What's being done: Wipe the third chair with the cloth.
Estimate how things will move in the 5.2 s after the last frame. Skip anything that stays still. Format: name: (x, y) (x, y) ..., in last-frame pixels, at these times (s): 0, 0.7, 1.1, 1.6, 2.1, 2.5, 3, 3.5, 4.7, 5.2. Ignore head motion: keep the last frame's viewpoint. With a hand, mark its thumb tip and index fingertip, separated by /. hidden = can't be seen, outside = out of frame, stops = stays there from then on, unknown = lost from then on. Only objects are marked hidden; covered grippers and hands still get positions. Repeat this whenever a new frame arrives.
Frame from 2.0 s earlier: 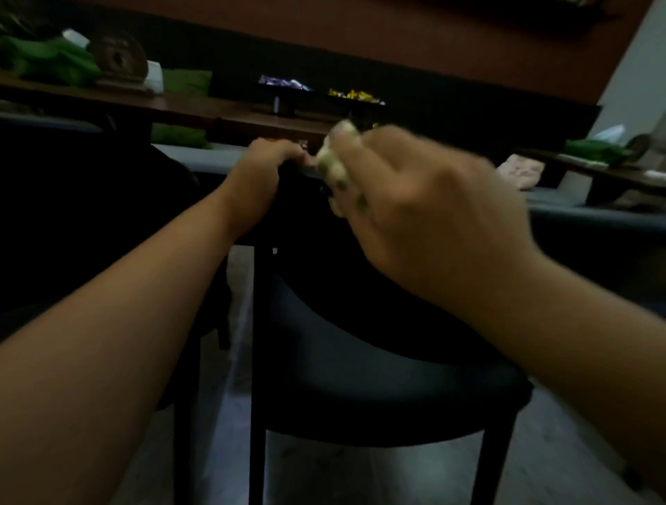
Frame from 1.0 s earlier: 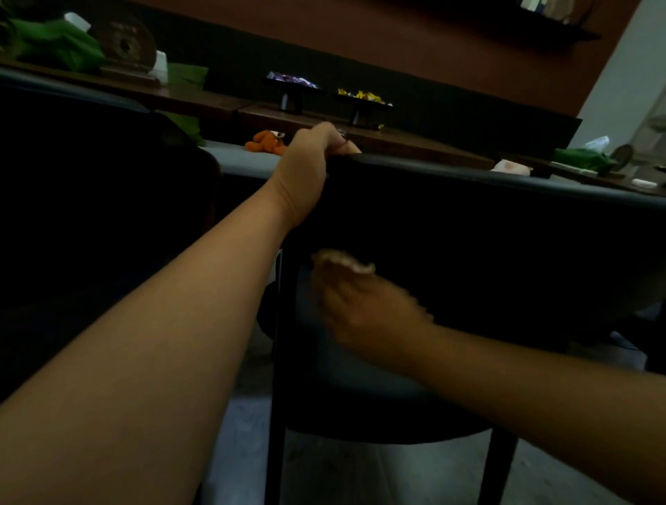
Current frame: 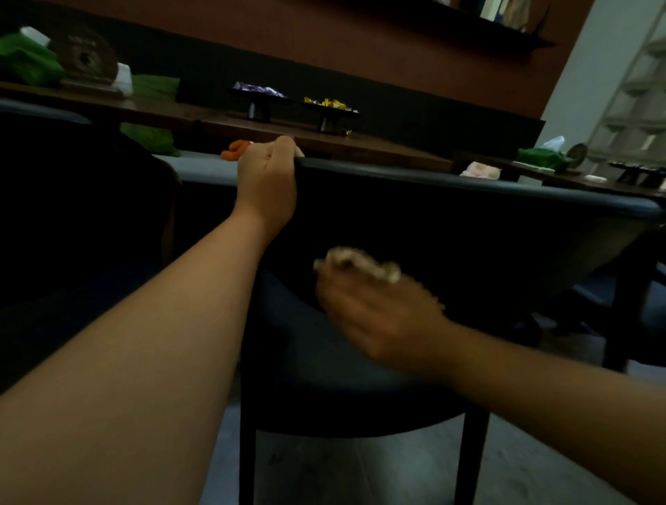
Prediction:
green and cream checkered cloth: (362, 268) (382, 283) (406, 301) (581, 200) (644, 213) (587, 234) (561, 269) (543, 299) (601, 270) (639, 228)
left hand: (298, 141)/(306, 175) (366, 130)/(353, 177) (369, 132)/(357, 174) (411, 150)/(392, 184) (643, 206)/(643, 201) (639, 200)/(638, 198) (639, 201)/(635, 196) outside/(636, 204) (432, 294)/(385, 286) (426, 310)/(414, 306)
right hand: (343, 299)/(329, 281) (375, 332)/(359, 319) (392, 331)/(378, 311) (531, 236)/(547, 205) (635, 211)/(638, 194) (586, 210)/(573, 212) (546, 255)/(547, 252) (535, 294)/(526, 288) (596, 274)/(592, 255) (597, 262)/(610, 218)

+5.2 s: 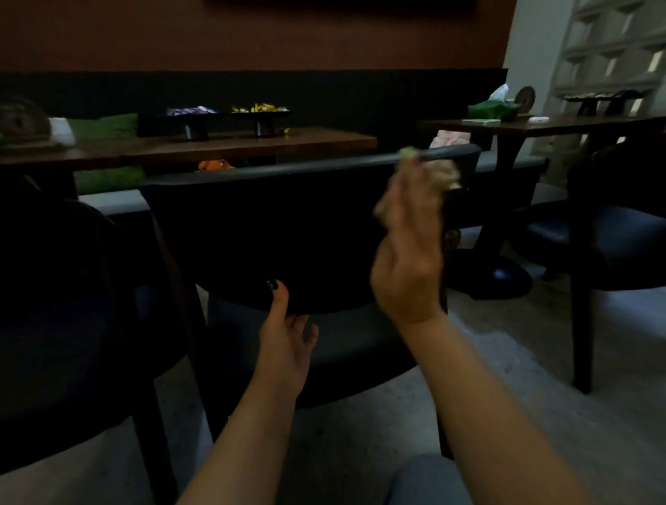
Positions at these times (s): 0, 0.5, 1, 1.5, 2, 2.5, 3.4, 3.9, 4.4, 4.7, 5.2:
green and cream checkered cloth: (429, 177) (375, 289) (407, 193) (353, 223) (304, 225) (265, 245) (241, 351) (242, 366) (249, 393) (257, 368) (302, 348)
left hand: (288, 284)/(305, 282) (286, 286)/(304, 281) (286, 282)/(306, 282) (284, 284)/(302, 283) (250, 300)/(292, 295) (240, 314)/(290, 296) (182, 415)/(192, 406) (189, 407)/(207, 403) (188, 406)/(207, 391) (197, 405)/(222, 393) (249, 374)/(272, 372)
right hand: (405, 213)/(407, 173) (407, 269)/(397, 258) (384, 235)/(407, 180) (338, 265)/(309, 246) (291, 268)/(273, 250) (255, 291)/(238, 273) (228, 379)/(215, 346) (243, 398)/(225, 384) (248, 428)/(238, 423) (251, 394)/(235, 385) (301, 374)/(292, 356)

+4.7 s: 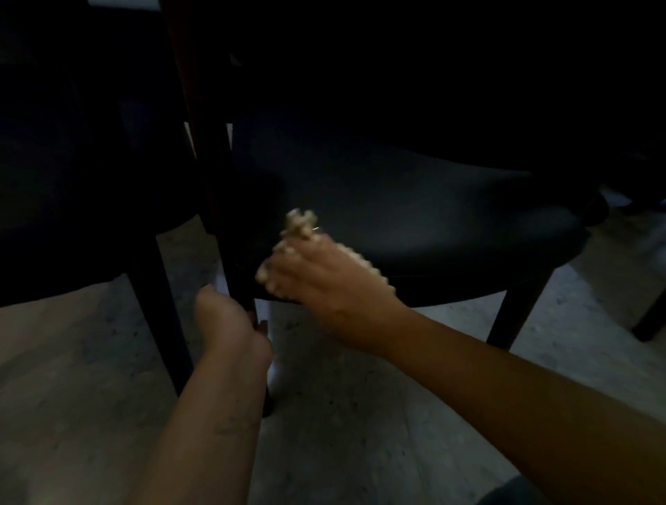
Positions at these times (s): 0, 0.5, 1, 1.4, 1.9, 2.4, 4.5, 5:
green and cream checkered cloth: (312, 245) (383, 229) (565, 226) (556, 276) (468, 308) (350, 323) hidden (372, 299)
left hand: (219, 277)/(252, 268) (300, 251)/(329, 254) (373, 277)/(379, 281) (372, 276)/(378, 281) (370, 273)/(375, 285) (258, 266)/(281, 258) (356, 268)/(350, 269) (351, 265)/(362, 283)
right hand: (300, 278)/(277, 262) (377, 266)/(366, 237) (567, 232)/(559, 215) (574, 254)/(561, 252) (482, 293)/(477, 286) (369, 308)/(350, 301) unknown

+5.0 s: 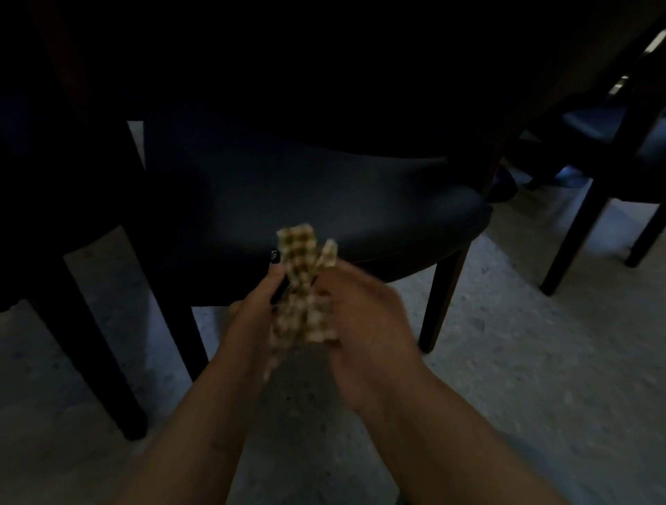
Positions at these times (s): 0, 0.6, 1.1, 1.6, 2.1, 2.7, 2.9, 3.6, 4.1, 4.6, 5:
green and cream checkered cloth: (302, 292) (376, 233) (349, 244) (400, 228) (231, 258) (141, 175) (104, 120) (278, 220) (419, 204) (501, 188) (497, 160)
left hand: (283, 261)/(299, 277) (244, 250)/(266, 260) (244, 249)/(268, 261) (243, 249)/(267, 265) (119, 288)/(207, 274) (160, 265)/(209, 278) (164, 264)/(211, 275) (215, 263)/(172, 281) (387, 229)/(369, 179) (433, 255)/(443, 220) (429, 253)/(439, 221)
right hand: (317, 268)/(297, 268) (392, 244)/(380, 218) (359, 252)/(339, 226) (414, 237)/(400, 212) (197, 306)/(180, 286) (127, 125)/(105, 150) (139, 148)/(119, 137) (293, 266)/(267, 226) (422, 243)/(405, 209) (500, 211)/(507, 187) (495, 121)/(490, 123)

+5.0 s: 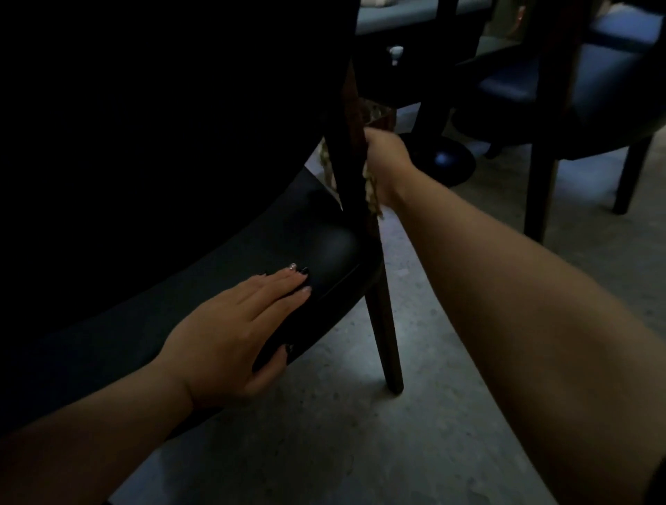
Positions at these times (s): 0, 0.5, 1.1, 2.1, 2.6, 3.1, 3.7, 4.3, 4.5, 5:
green and cream checkered cloth: (368, 185) (325, 193) (310, 212) outside hidden hidden hidden hidden hidden outside
left hand: (286, 345)/(303, 291) (284, 344)/(302, 291) (268, 323)/(260, 269) outside unknown
right hand: (352, 140)/(336, 149) (325, 209)/(303, 192) (318, 216)/(308, 188) outside unknown

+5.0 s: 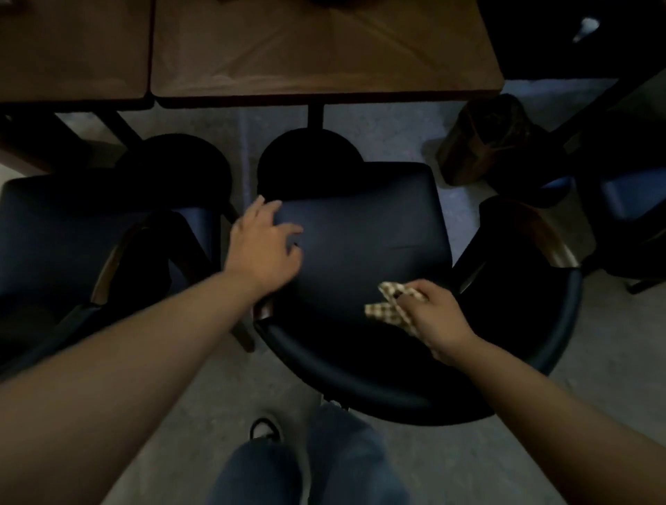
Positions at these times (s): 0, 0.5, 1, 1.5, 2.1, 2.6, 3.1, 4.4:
green and cream checkered cloth: (395, 306) (303, 287) (300, 293) (298, 293) (313, 317) (335, 331) (400, 352) (459, 276)
left hand: (293, 249)/(297, 231) (302, 255)/(300, 262) (300, 253)/(290, 259) (302, 251)/(292, 257) (302, 253)/(294, 261) (319, 271)/(313, 275) (319, 278)/(307, 277) (317, 278)/(301, 278)
right hand: (398, 297)/(395, 297) (303, 286)/(303, 282) (299, 290)/(297, 300) (300, 292)/(298, 303) (316, 310)/(317, 323) (346, 320)/(349, 347) (405, 354)/(396, 350) (458, 283)/(469, 276)

